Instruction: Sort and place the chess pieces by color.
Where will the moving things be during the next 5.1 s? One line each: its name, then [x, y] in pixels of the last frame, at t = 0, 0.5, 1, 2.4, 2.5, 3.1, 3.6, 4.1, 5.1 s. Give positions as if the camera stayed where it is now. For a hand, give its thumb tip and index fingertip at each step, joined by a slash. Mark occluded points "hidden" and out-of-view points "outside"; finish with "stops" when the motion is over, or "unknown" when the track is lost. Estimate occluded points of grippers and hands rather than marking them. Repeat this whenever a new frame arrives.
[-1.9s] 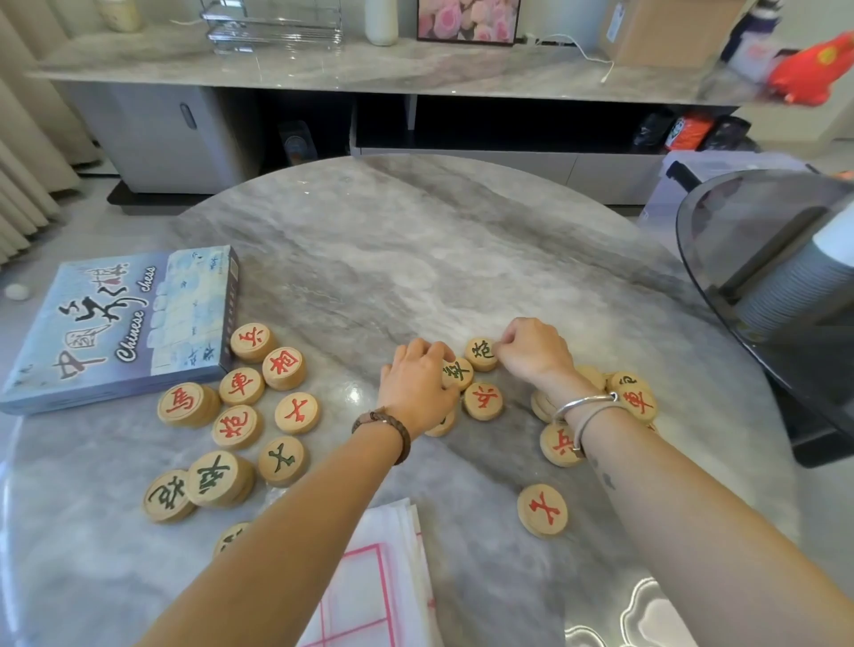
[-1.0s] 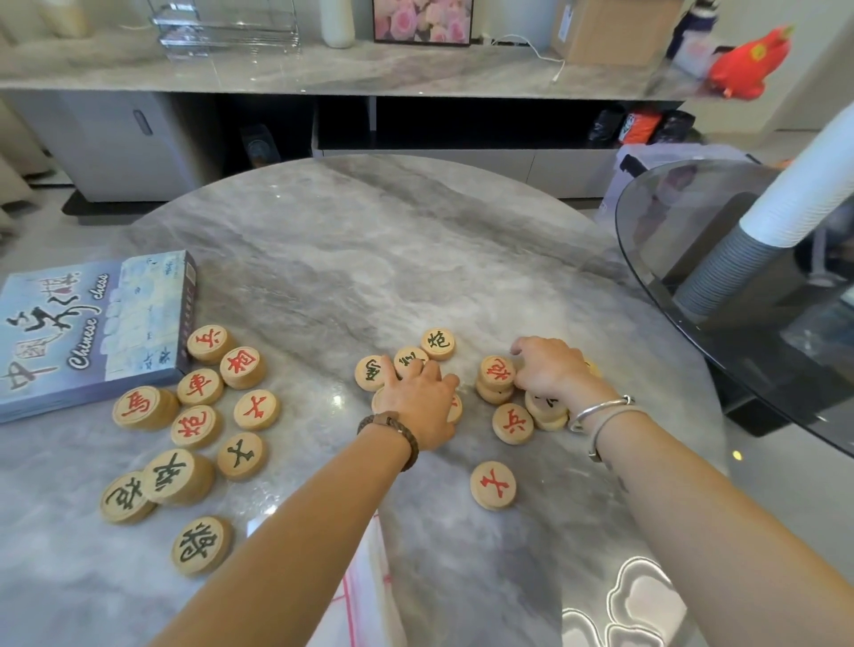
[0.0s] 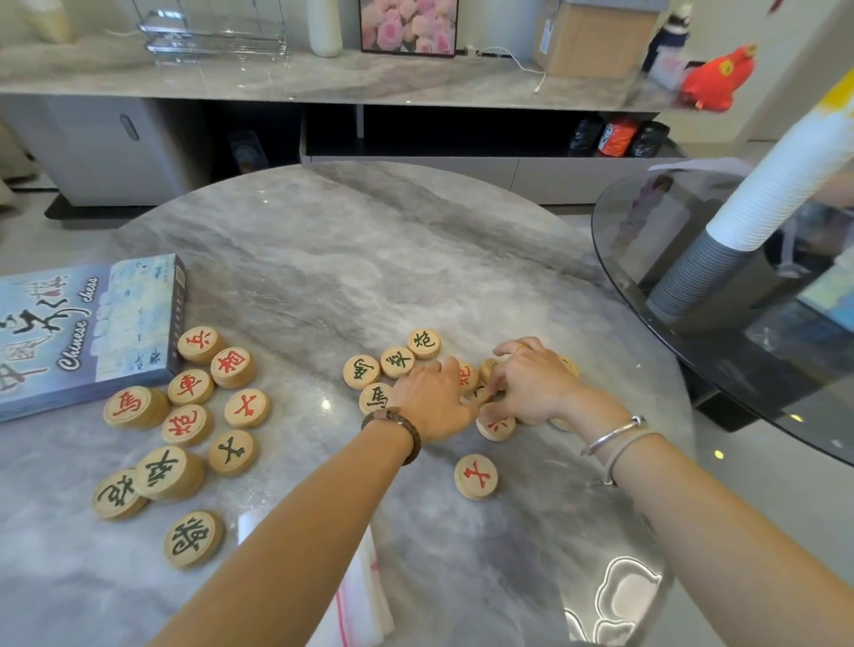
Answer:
wooden chess piece, black 卒: hidden hidden hidden [487, 374] [487, 374] [487, 374] [486, 349] [453, 332] [453, 332]
wooden chess piece, red 兵: hidden [567, 412] [564, 411] [461, 420] [462, 419] [457, 421] [451, 418] [435, 425] [187, 370]
wooden chess piece, red 車: [556, 374] [556, 374] [556, 374] [538, 429] [522, 437] [523, 448] stops
wooden chess piece, red 帅: hidden hidden hidden hidden hidden [519, 399] hidden hidden [293, 449]
wooden chess piece, black 車: [526, 395] [526, 395] [526, 395] [526, 395] [526, 395] [556, 414] hidden hidden [552, 419]
left hand: [473, 396]/[452, 375] [445, 414]/[432, 385] [459, 444]/[450, 395] [455, 437]/[454, 397] [457, 437]/[455, 398] [446, 437]/[453, 397] [454, 437]/[453, 400] [437, 443]/[440, 406] [204, 398]/[197, 356]
right hand: [479, 416]/[485, 393] [423, 425]/[434, 381] [570, 398]/[585, 373] [511, 456]/[542, 419] [500, 452]/[539, 409] [541, 420]/[557, 382] [483, 352]/[496, 337] [504, 386]/[511, 374] [281, 464]/[289, 416]

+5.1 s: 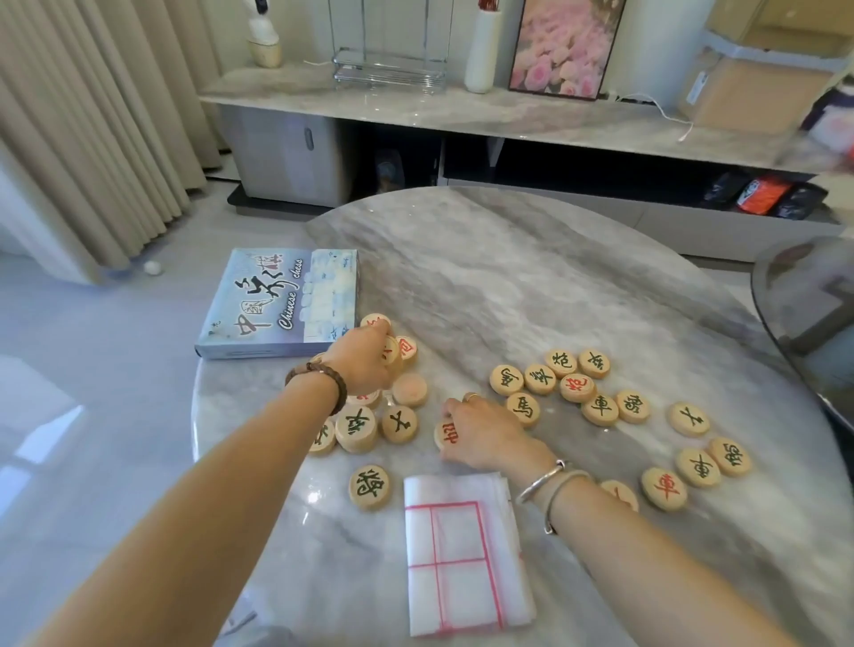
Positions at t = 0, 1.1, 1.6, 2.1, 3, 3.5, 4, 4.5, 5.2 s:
wooden chess piece, red 兵: [387, 347] [382, 311] stops
wooden chess piece, red 士: [618, 496] hidden hidden hidden [627, 506] [422, 379] [411, 386] stops
wooden chess piece, red 炮: [576, 387] [576, 387] [576, 387] [576, 387] [587, 377] [484, 338] [401, 355] [361, 383] [362, 383]
wooden chess piece, red 車: [663, 487] [663, 487] [663, 487] [663, 487] [663, 487] [663, 487] [663, 487] [663, 487] [643, 472]
wooden chess piece, red 帅: [450, 434] [450, 436] [451, 403] [442, 367] stops
left hand: [393, 373]/[387, 337] [389, 320]/[382, 286] [392, 323]/[383, 288] [433, 316]/[428, 264] [611, 505]/[636, 480] [429, 389]/[428, 358] [371, 352]/[376, 348] [358, 330]/[373, 333] [574, 392]/[579, 399]
right hand: [439, 444]/[444, 404] [439, 445]/[444, 404] [455, 408]/[449, 383] [490, 356]/[490, 329] [582, 396]/[575, 367] [473, 347]/[475, 333] [382, 376]/[400, 338] [365, 364]/[379, 347] [632, 475]/[649, 447]

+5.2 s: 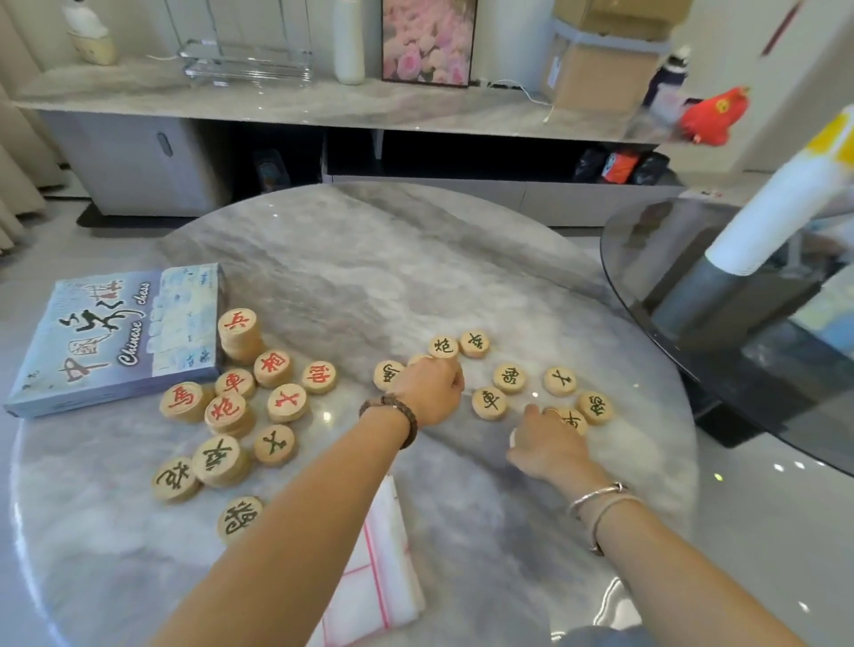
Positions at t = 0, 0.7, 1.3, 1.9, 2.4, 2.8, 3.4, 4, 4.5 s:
wooden chess piece, red 車: [522, 439] [229, 372] stops
wooden chess piece, black 車: [570, 422] [570, 422] [570, 422] [542, 397] [519, 377] [490, 340] [482, 377] [380, 382] [285, 474]
wooden chess piece, black 車: [488, 402] [488, 402] [488, 402] [488, 402] [488, 402] [488, 402] [488, 402] [373, 393] [285, 486]
left hand: [446, 377]/[456, 382] [185, 353]/[204, 354] [256, 349]/[269, 355] [437, 382]/[438, 356] [406, 420]/[384, 347] [413, 417]/[392, 347] [401, 416]/[385, 345] [340, 363]/[328, 308] [275, 358]/[275, 340]
right hand: [512, 444]/[527, 413] [209, 379]/[235, 352] [301, 354]/[312, 354] [538, 417]/[567, 394] [499, 384]/[517, 360] [476, 346]/[490, 323] [477, 390]/[469, 361] [356, 405]/[372, 360] [276, 491]/[284, 432]

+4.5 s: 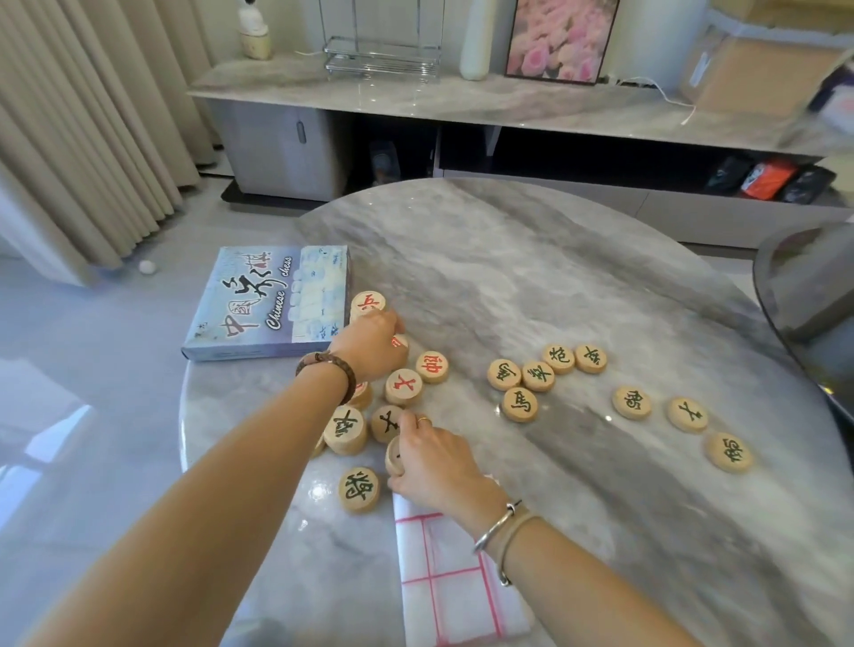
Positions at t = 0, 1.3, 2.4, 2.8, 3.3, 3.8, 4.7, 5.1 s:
wooden chess piece, black 卒: [538, 375] [538, 375] [538, 375] [538, 375] [538, 375] [538, 375] [506, 418] [505, 418]
wooden chess piece, black 象: [631, 402] [631, 402] [488, 390] [401, 387] [368, 379] [366, 376] [434, 389] [433, 397]
wooden chess piece, black 士: [687, 414] hidden [501, 451] [444, 436] [410, 420] [385, 415] stops
left hand: [401, 343]/[399, 325] [526, 417]/[535, 369] [483, 366]/[486, 366] [392, 366]/[403, 363] [358, 360]/[376, 358] [357, 354]/[375, 355] [424, 366]/[434, 367] [414, 377]/[433, 375]
right hand: [389, 469]/[398, 414] [629, 416]/[646, 383] [469, 405]/[492, 359] [413, 375]/[424, 407] [417, 424]/[410, 407] [397, 396]/[399, 406] [498, 439]/[519, 403] [489, 422]/[509, 401]

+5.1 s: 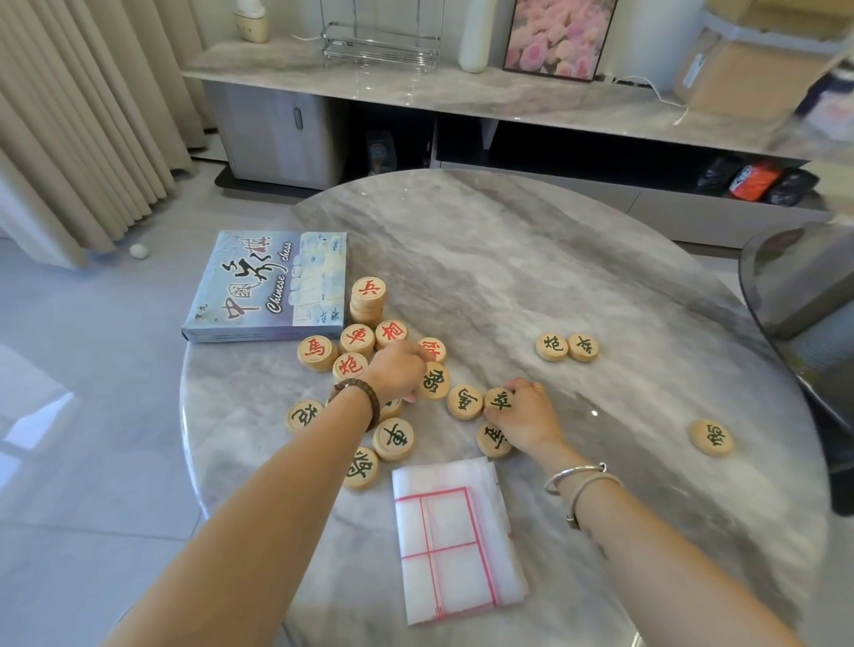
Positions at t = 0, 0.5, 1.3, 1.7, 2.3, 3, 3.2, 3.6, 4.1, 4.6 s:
wooden chess piece, black 卒: [500, 403] [424, 385] [390, 397] [377, 384] [364, 391] [347, 401] stops
wooden chess piece, black 象: [432, 380] [373, 356] [315, 465] stops
wooden chess piece, black 馬: [494, 439] [494, 439] [494, 439] [494, 439] [494, 430] [359, 370] [386, 370] [464, 396] [424, 407] hidden
wooden chess piece, black 馬: [464, 400] [464, 400] [464, 400] [464, 400] [464, 400] [464, 400] [464, 400] [464, 400] [424, 418] hidden
left hand: [414, 361]/[432, 360] [361, 335]/[379, 339] [307, 433]/[306, 427] [311, 370]/[321, 364] [380, 348]/[394, 349] [335, 355]/[347, 356] [376, 360]/[375, 358] [389, 357]/[395, 366] [423, 346]/[429, 350] [524, 354]/[520, 340]
right hand: [485, 406]/[504, 386] [404, 388]/[415, 365] [360, 405]/[380, 364] [351, 388]/[372, 357] [480, 436]/[503, 408] [342, 390]/[355, 339] [360, 379]/[384, 338] [451, 408]/[463, 378] [434, 434]/[434, 384] [570, 373]/[587, 344]

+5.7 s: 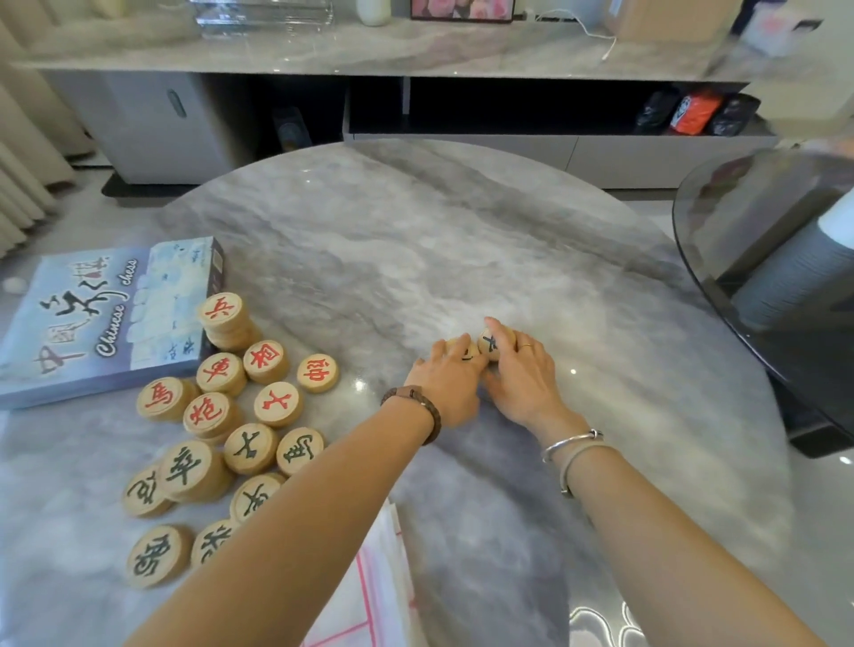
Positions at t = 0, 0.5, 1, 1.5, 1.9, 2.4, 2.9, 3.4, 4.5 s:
wooden chess piece, black 炮: [466, 351] [392, 398] [277, 470] [136, 461] [119, 474] [143, 496] [143, 480] [156, 478] [148, 481]
wooden chess piece, black 卒: [490, 345] [470, 395] [324, 427] [225, 447] [179, 464] stops
wooden chess piece, black 象: hidden hidden hidden hidden hidden hidden hidden [164, 528] [122, 572]
left hand: [466, 386]/[483, 346] [444, 426]/[441, 394] [285, 462]/[268, 413] [126, 468]/[116, 414] [118, 492]/[101, 428] [150, 511]/[129, 452] [123, 494]/[121, 443] [149, 487]/[147, 441] [129, 500]/[128, 446]
right hand: [482, 363]/[491, 316] [451, 403]/[472, 374] [296, 456]/[320, 390] [204, 479]/[224, 406] [166, 501]/[171, 413] [234, 424]/[248, 447] [225, 444]/[225, 435] [241, 480]/[186, 473] [176, 522]/[192, 512]

